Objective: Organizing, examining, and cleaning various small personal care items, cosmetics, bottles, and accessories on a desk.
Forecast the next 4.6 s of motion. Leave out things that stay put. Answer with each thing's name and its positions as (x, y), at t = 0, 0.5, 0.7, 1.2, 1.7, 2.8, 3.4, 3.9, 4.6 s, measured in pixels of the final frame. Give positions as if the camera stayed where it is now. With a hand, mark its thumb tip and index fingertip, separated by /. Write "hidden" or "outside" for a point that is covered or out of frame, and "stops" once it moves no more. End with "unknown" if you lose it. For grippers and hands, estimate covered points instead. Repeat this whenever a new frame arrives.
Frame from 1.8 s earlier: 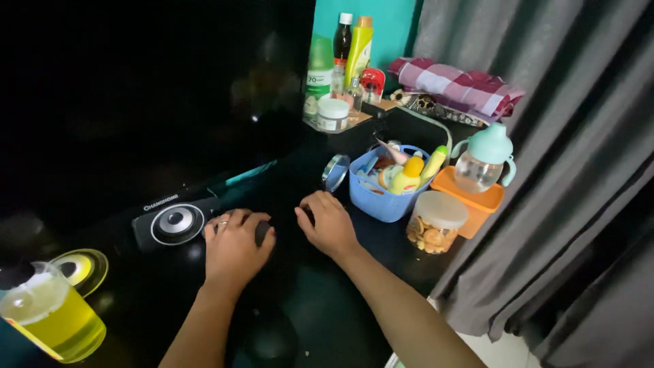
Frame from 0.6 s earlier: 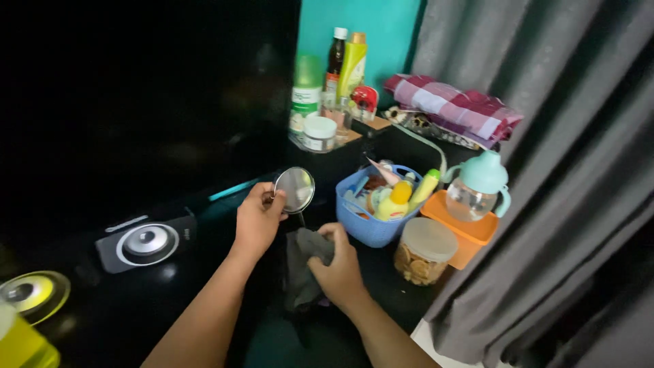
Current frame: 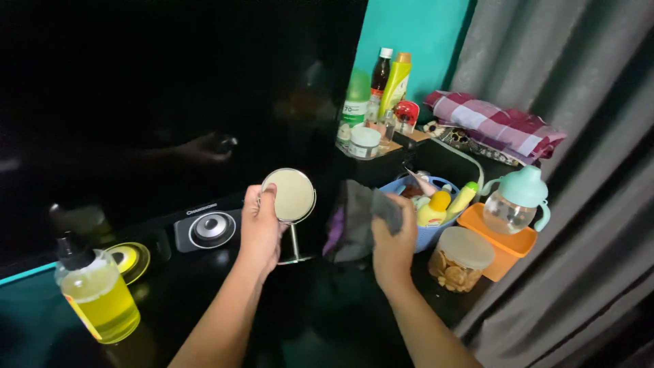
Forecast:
small round stand mirror: (288, 199) (284, 218) (291, 204) (293, 211) (287, 209) (290, 199) (294, 214) (284, 213) (279, 216)
gray and purple cloth: (358, 223) (296, 202) (287, 223) (315, 207) (301, 226) (299, 239) (308, 218) (319, 243) (304, 246)
left hand: (270, 186)/(277, 191) (275, 197)/(288, 192) (269, 194)/(303, 191) (272, 192)/(283, 187) (258, 187)/(284, 183) (269, 194)/(286, 188) (274, 199)/(290, 193) (266, 193)/(275, 192) (264, 202)/(274, 205)
right hand: (376, 218)/(385, 199) (291, 206)/(295, 183) (286, 231)/(286, 207) (312, 211)/(313, 190) (299, 241)/(297, 215) (282, 212)/(284, 202) (306, 209)/(308, 189) (314, 224)/(320, 205) (300, 217)/(302, 206)

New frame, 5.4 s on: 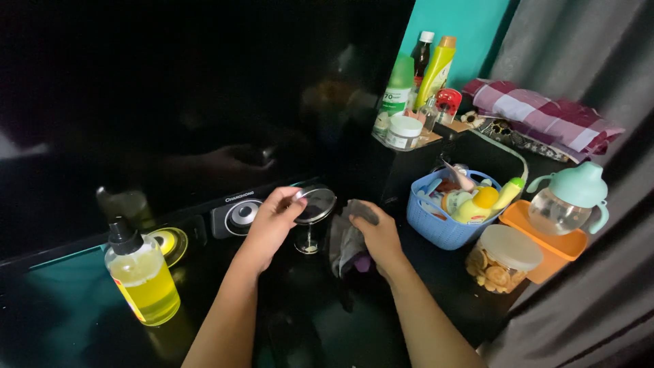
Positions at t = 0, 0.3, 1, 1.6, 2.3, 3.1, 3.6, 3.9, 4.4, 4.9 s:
gray and purple cloth: (348, 241) (341, 242) (345, 239) (353, 233) (366, 227) (426, 169) (478, 130) (469, 147) (470, 137) (484, 156)
black smartwatch: (445, 132) (445, 132) (445, 132) (445, 132) (445, 132) (445, 132) (445, 132) (445, 132) (445, 132) (415, 144)
left hand: (304, 199)/(305, 194) (306, 199)/(306, 204) (306, 191)/(295, 177) (315, 207)/(307, 195) (304, 201)/(295, 178) (421, 136)/(416, 126) (471, 94)/(453, 93) (469, 109)/(449, 108) (460, 120)/(463, 123) (436, 148)/(411, 177)
right hand: (352, 216)/(351, 203) (338, 218)/(341, 206) (350, 211)/(348, 206) (374, 207)/(365, 202) (397, 201)/(390, 192) (445, 147)/(424, 145) (489, 108)/(472, 116) (476, 129)/(457, 133) (473, 116)/(460, 129) (474, 136)/(469, 139)

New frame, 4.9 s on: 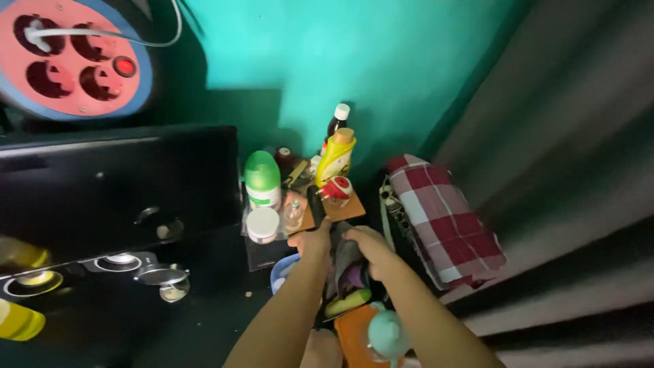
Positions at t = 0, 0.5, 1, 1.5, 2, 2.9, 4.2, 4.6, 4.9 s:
gray and purple cloth: (345, 258) (351, 258) (331, 231) (286, 257) (243, 254) (203, 267) (229, 283) (238, 288) (240, 306)
black smartwatch: (316, 205) (316, 203) (304, 228) (281, 247) hidden hidden (212, 250) (224, 249) (230, 274)
left hand: (329, 218)/(300, 238) (321, 216)/(323, 216) (287, 244)/(299, 252) (271, 242)/(274, 254) (242, 267)/(251, 277) (183, 263)/(207, 284) (212, 281)/(226, 291) (229, 280)/(224, 299) (218, 261)/(220, 260)
right hand: (345, 235)/(343, 234) (347, 231)/(342, 226) (340, 203)/(337, 196) (284, 206)/(290, 211) (239, 219)/(256, 213) (191, 235)/(205, 227) (210, 272)/(220, 252) (222, 275)/(226, 257) (229, 296)/(236, 263)

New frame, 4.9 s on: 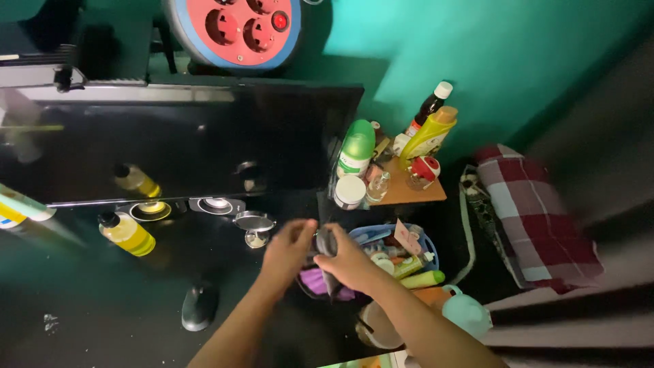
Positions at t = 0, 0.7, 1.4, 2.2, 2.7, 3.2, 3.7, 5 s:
gray and purple cloth: (323, 271) (327, 307) (326, 301) (324, 296) (323, 317) (323, 281) (303, 283) (295, 301)
black smartwatch: (320, 239) (319, 261) (324, 263) (319, 258) (300, 275) (285, 288) (273, 299) (312, 256)
left hand: (312, 225)/(309, 226) (313, 232)/(320, 244) (317, 227)/(325, 245) (313, 223)/(327, 238) (328, 235)/(332, 232) (307, 237)/(320, 234) (287, 257)/(281, 258) (325, 254)/(313, 246)
right hand: (316, 259)/(323, 231) (332, 247)/(324, 259) (341, 245)/(326, 255) (337, 240)/(331, 248) (327, 245)/(323, 236) (345, 239)/(326, 247) (322, 258)/(318, 261) (311, 277)/(322, 264)

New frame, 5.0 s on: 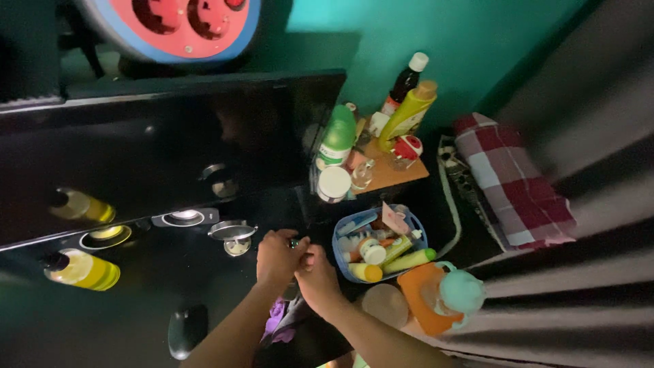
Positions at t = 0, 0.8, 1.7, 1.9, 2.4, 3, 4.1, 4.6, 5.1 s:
black smartwatch: (293, 243) (369, 231) (362, 230) stops
small clear glass perfume bottle: (362, 176) (362, 176) (362, 176) (363, 172) (376, 177) (223, 240) outside outside outside
left hand: (307, 239)/(293, 233) (357, 234)/(340, 226) (345, 231)/(336, 217) (344, 233)/(334, 217) (334, 236)/(325, 221) (228, 253)/(213, 232) outside outside (70, 355)/(27, 331)
right hand: (295, 265)/(304, 250) (379, 234)/(383, 223) (371, 188)/(383, 165) (356, 181)/(369, 165) (362, 179)/(379, 168) (225, 253)/(224, 228) outside outside (44, 350)/(19, 327)

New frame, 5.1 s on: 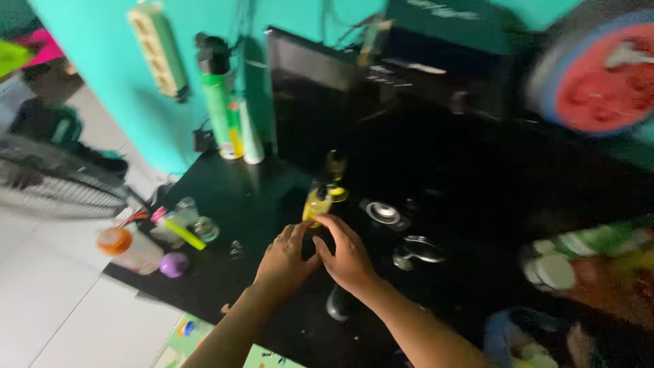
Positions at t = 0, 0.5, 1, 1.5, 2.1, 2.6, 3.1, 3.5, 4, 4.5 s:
green bottle with domed cap: (593, 241) (593, 241) (593, 241) (616, 238) outside (383, 243) (198, 196) (180, 160) (176, 153) (173, 147)
left hand: (318, 253)/(307, 222) (574, 326)/(581, 287) (595, 298)/(596, 259) (570, 291)/(571, 260) (602, 303)/(602, 243) (382, 270)/(355, 230) (191, 226)/(179, 193) (184, 189)/(167, 165) (183, 180)/(162, 158) (238, 194)/(218, 151)
right hand: (316, 239)/(315, 216) (593, 317)/(613, 300) (602, 265)/outside (589, 248)/(637, 224) (629, 275)/outside (369, 271)/(399, 221) (189, 220)/(215, 183) (180, 184)/(207, 160) (183, 175)/(205, 152) (258, 192)/(268, 165)

